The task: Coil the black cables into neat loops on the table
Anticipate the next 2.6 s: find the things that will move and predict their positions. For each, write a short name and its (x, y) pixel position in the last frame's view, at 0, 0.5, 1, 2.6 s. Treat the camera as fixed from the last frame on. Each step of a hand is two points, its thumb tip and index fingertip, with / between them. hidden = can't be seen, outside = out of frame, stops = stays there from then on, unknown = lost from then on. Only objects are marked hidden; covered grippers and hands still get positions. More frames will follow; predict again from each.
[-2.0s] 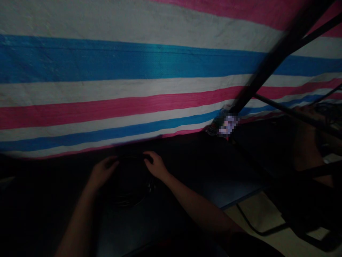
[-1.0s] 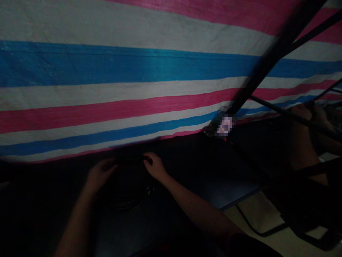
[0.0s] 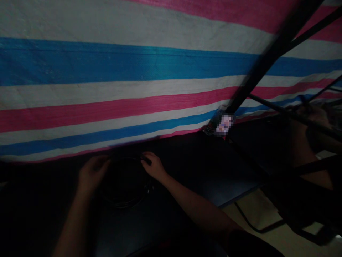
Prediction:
black cable: (125, 181) (125, 179) (125, 177) (128, 157)
left hand: (110, 162)/(108, 158) (114, 163)/(113, 162) (108, 156)/(103, 169) (122, 163)/(116, 161)
right hand: (142, 161)/(140, 158) (144, 157)/(142, 157) (140, 163)/(139, 153) (133, 174)/(135, 160)

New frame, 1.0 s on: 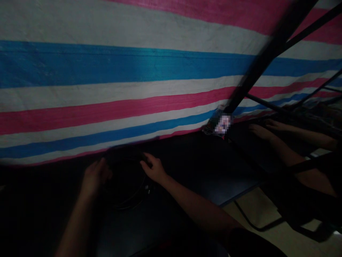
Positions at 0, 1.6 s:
black cable: (125, 178) (128, 158)
left hand: (107, 158)/(102, 171) (122, 164)/(116, 163)
right hand: (140, 164)/(139, 154) (133, 175)/(135, 161)

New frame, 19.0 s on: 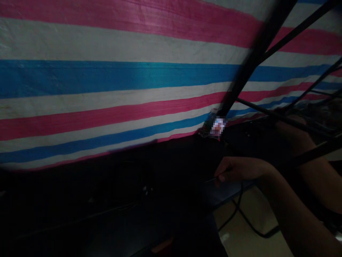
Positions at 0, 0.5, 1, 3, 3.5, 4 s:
black cable: (171, 191) (174, 182) (126, 173) (135, 203) (119, 181) (127, 179)
right hand: (218, 181)/(218, 188) (236, 158)/(245, 165) (182, 181)/(185, 193) (182, 196)/(175, 193) (192, 245)/(182, 248) (187, 218)/(175, 237)

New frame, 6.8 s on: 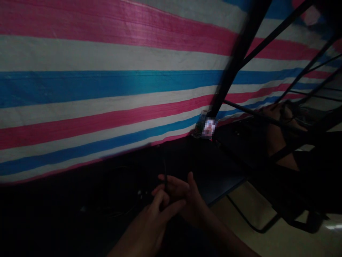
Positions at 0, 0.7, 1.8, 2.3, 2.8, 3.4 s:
black cable: (163, 196) (164, 204) (171, 175) (173, 171) (174, 174) (174, 174)
black cable: (118, 191) (118, 191) (118, 191) (124, 187) (118, 189) (117, 188)
right hand: (188, 174)/(160, 179) (166, 191)/(159, 176) (181, 155)/(179, 152) (177, 156)/(175, 150) (132, 176)/(131, 166) (134, 169)/(132, 165)

